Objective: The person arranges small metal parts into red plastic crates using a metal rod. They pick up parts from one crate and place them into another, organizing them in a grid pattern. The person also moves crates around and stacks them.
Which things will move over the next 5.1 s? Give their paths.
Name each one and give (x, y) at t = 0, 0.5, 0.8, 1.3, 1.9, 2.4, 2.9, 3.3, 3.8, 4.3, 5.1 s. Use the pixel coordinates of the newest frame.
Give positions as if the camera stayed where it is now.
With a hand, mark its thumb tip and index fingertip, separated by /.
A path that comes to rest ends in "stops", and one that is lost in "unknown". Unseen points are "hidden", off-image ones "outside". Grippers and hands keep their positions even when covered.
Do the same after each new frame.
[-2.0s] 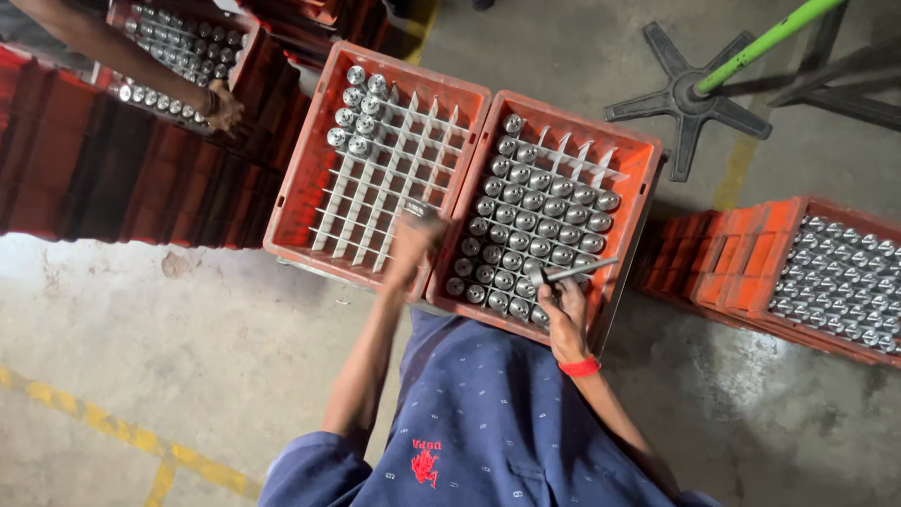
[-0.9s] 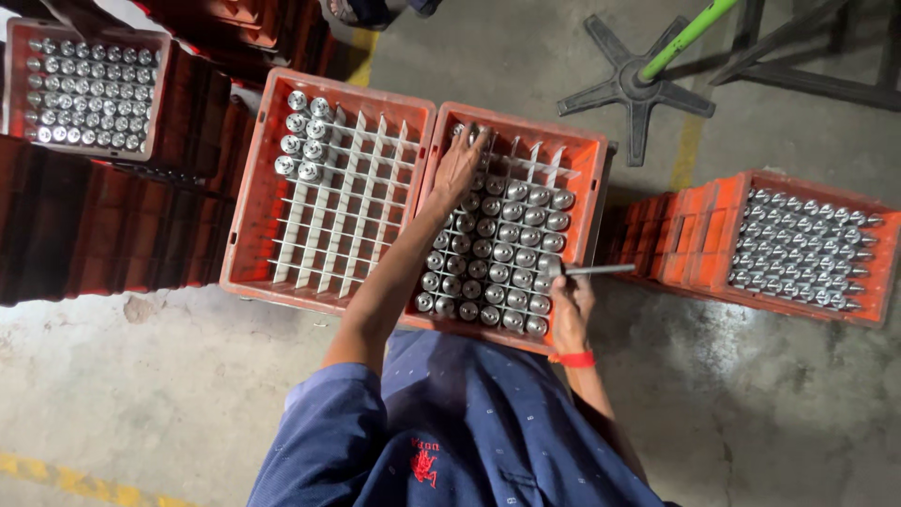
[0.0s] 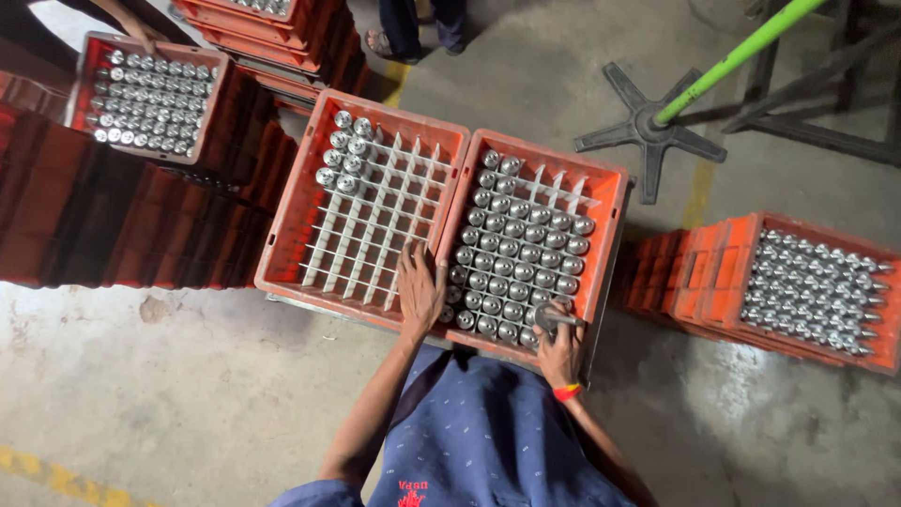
metal rod tool with round pronged head: (559, 318) (568, 318) (573, 320) (575, 316) (569, 288) (548, 289) (598, 297) (602, 305) (606, 314) (584, 302) (548, 283)
shiny domed metal part: (346, 183) (346, 183) (346, 183) (351, 181) (419, 233) (503, 307) (509, 286) (525, 190) stops
shiny domed metal part: (325, 177) (325, 177) (325, 177) (325, 177) (325, 177) (325, 177) (325, 177) (325, 177) (325, 177) (321, 178) (500, 301)
left hand: (443, 262)/(420, 242) (447, 266)/(430, 246) (433, 260)/(422, 253) (357, 188)/(347, 160) (448, 239)/(440, 243) (505, 326)/(504, 304) (524, 306)/(511, 272) (516, 200)/(538, 175) (347, 185)/(320, 158) (334, 179)/(317, 159) (492, 315)/(495, 289)
right hand: (534, 325)/(547, 309) (544, 323)/(558, 309) (551, 325)/(565, 314) (552, 321)/(566, 307) (539, 295)/(549, 280) (520, 311)/(525, 291) (572, 300)/(572, 290) (571, 306)/(572, 296) (578, 318)/(582, 306) (558, 311)/(561, 297) (519, 302)/(523, 286)

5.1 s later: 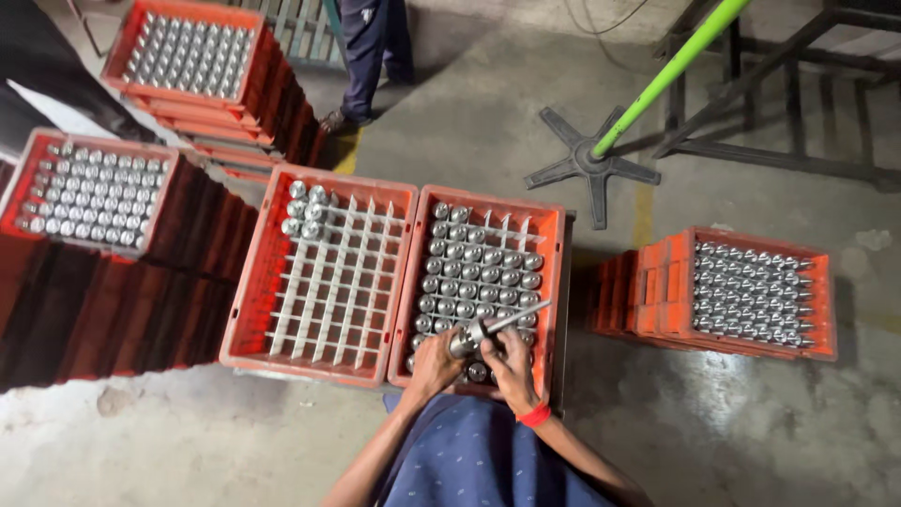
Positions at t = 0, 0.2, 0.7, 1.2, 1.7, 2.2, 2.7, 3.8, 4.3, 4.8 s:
metal rod tool with round pronged head: (507, 320) (501, 334) (559, 289) (534, 283) (519, 317) (572, 320) (513, 325) (525, 329) (529, 338) (583, 336)
shiny domed metal part: (465, 344) (465, 351) (470, 238) (472, 217) (480, 215) stops
shiny domed metal part: (311, 230) (311, 230) (311, 230) (311, 230) (311, 230) (311, 230) (313, 229) (483, 360) (493, 363) (495, 237)
left hand: (461, 357)/(461, 331) (464, 365)/(467, 345) (471, 252)/(471, 226) (463, 229)/(475, 211) (482, 229)/(489, 208) (343, 269)/(319, 250) (324, 237)/(306, 211) (486, 376)/(484, 347) (500, 384)/(495, 364) (489, 247)/(504, 223)
right hand: (482, 342)/(484, 325) (476, 354)/(479, 329) (526, 298)/(535, 281) (493, 299)/(508, 273) (497, 344)/(499, 315) (545, 349)/(548, 327) (493, 355)/(493, 333) (501, 351)/(503, 334) (511, 365)/(510, 345) (556, 344)/(556, 336)

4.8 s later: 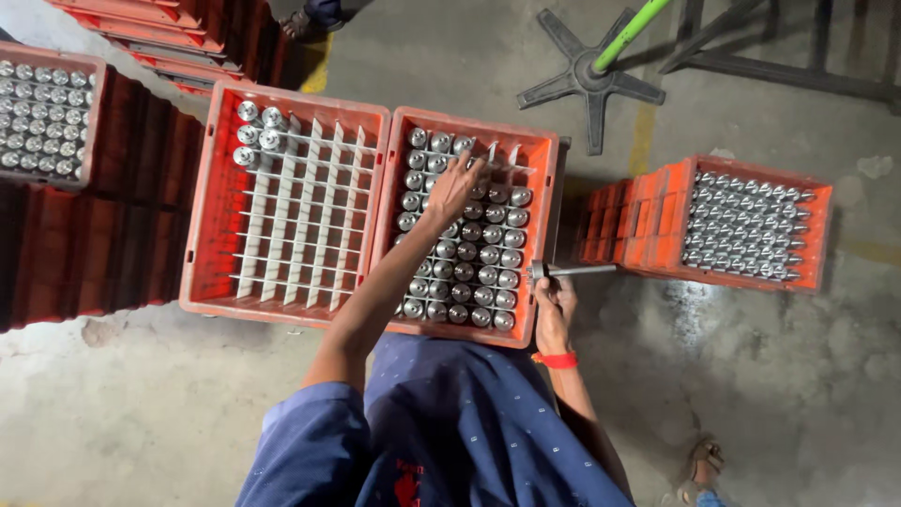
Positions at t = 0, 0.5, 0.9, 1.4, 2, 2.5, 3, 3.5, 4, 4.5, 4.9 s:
metal rod tool with round pronged head: (569, 272) (579, 301) (567, 309) (517, 262) (602, 278) (573, 313) (534, 314) (517, 271) (516, 281) (579, 279) (564, 307)
shiny domed metal part: (244, 156) (244, 156) (234, 167) (452, 293) (489, 210) (502, 175) stops
shiny domed metal part: (269, 139) (269, 139) (269, 139) (269, 139) (269, 139) (269, 139) (260, 147) (420, 277) (472, 305) (530, 182) (529, 182)
left hand: (473, 177)/(490, 149) (266, 180)/(224, 140) (255, 178)/(227, 165) (455, 307)/(450, 275) (496, 228)/(479, 193) (382, 195)/(382, 174) (290, 162)/(258, 137) (437, 292)/(432, 274) (480, 329)/(478, 305) (502, 203)/(526, 175) (279, 156)/(250, 131)
right hand: (540, 280)/(541, 271) (550, 306)/(551, 301) (540, 316)/(543, 303) (486, 289)/(489, 268) (566, 285)/(573, 273) (542, 322)/(547, 311) (505, 329)/(512, 315) (485, 294)/(492, 276) (497, 306)/(497, 286) (551, 290)/(559, 277) (536, 315)/(541, 305)

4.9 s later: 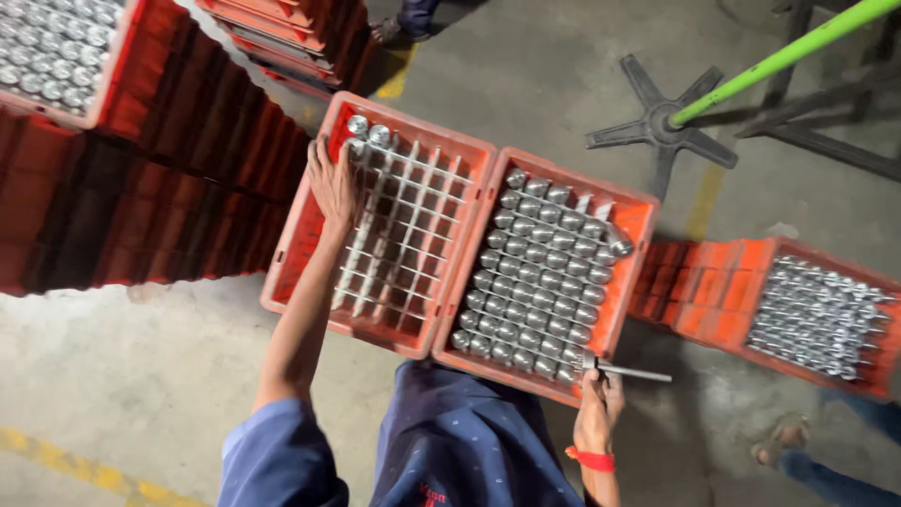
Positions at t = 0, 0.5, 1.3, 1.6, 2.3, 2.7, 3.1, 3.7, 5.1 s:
metal rod tool with round pronged head: (619, 369) (585, 369) (591, 346) (670, 354) (630, 390) (605, 397) (587, 334) (584, 348) (599, 407)
shiny domed metal part: (353, 148) (343, 166) (541, 365) (572, 226) (581, 204) stops
shiny domed metal part: (379, 135) (379, 135) (379, 135) (379, 135) (379, 135) (376, 143) (491, 295) (539, 368) (603, 212)
left hand: (368, 167)/(347, 140) (361, 191)/(341, 161) (544, 384)/(544, 357) (565, 239)/(563, 203) (389, 156)/(370, 126) (382, 157)/(364, 121) (509, 308)/(505, 290) (545, 395)/(538, 361) unknown
right hand: (588, 371)/(595, 361) (558, 373)/(561, 358) (566, 372)/(563, 348) (639, 355)/(642, 345) (601, 391)/(606, 378) (578, 400)/(582, 388) (553, 350)/(562, 331) (561, 376)/(559, 353) (569, 411)/(575, 397)

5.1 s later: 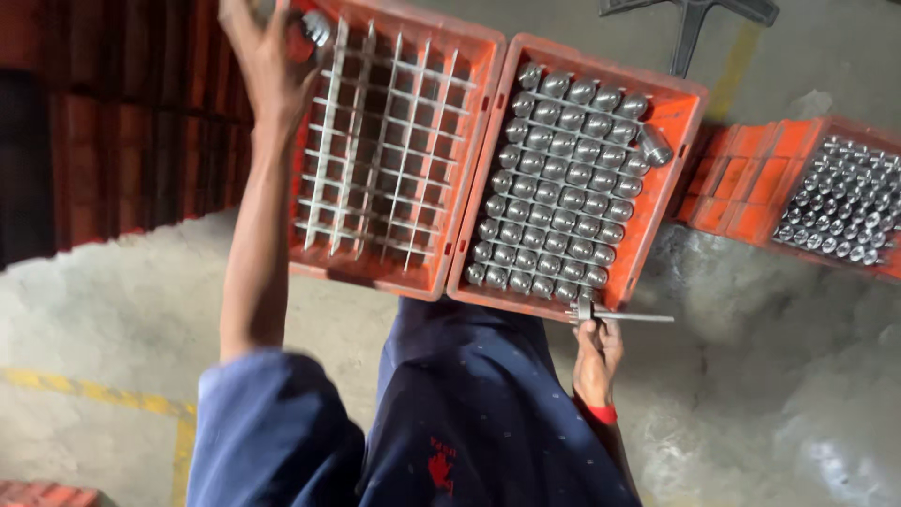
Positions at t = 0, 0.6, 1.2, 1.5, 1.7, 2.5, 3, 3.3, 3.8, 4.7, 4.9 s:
metal rod tool with round pronged head: (617, 315) (603, 248) (611, 267) (629, 250) (692, 261) (618, 268) (544, 336) (524, 296) (641, 318) (676, 291) (712, 309)
red crate full of metal parts: (573, 177) (573, 177) (573, 177) (573, 177) (573, 177) (573, 177) (563, 191) (561, 184) (598, 248) (574, 309) (605, 321)
shiny domed metal part: hidden (529, 268) (552, 282) (561, 263) (622, 123) (643, 114) (659, 107) (659, 107) hidden hidden hidden
right hand: (586, 322)/(592, 307) (571, 277)/(575, 247) (578, 295)/(579, 267) (607, 263)/(610, 244) (672, 262)/(669, 263) (644, 288)/(631, 266) (548, 281)/(532, 286) (522, 268)/(508, 272) (615, 298)/(601, 304) (661, 301)/(671, 303) (698, 319)/(695, 308)

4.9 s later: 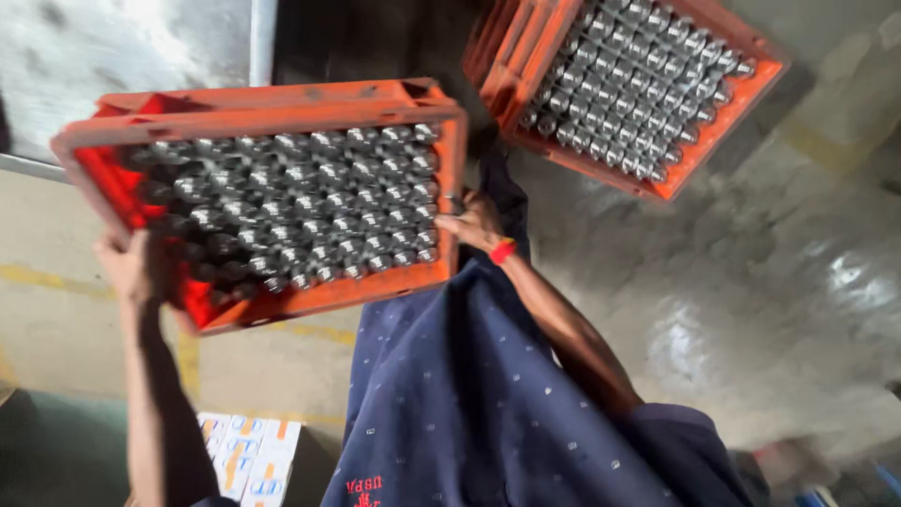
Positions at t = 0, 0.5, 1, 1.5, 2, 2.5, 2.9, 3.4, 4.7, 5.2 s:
metal rod tool with round pronged head: (459, 206) (661, 247) (721, 209) (726, 169) (713, 220) (320, 181) outside (18, 7) (296, 60) (276, 94)
red crate full of metal parts: (282, 208) (562, 201) (641, 144) (649, 106) (670, 79) stops
left hand: (149, 223)/(133, 222) (460, 187)/(446, 168) (531, 100)/(512, 88) (544, 51)/(505, 40) (355, 257)/(350, 264) (230, 286)/(242, 284) (112, 238)/(132, 236) outside/(11, 168) (110, 123)/(164, 98) (108, 186)/(142, 181)
right hand: (434, 217)/(447, 202) (631, 238)/(632, 228) (686, 193)/(685, 188) (698, 153)/(703, 152) (746, 179)/(713, 183) (273, 152)/(275, 167) outside outside (251, 44)/(277, 37) (202, 45)/(244, 60)

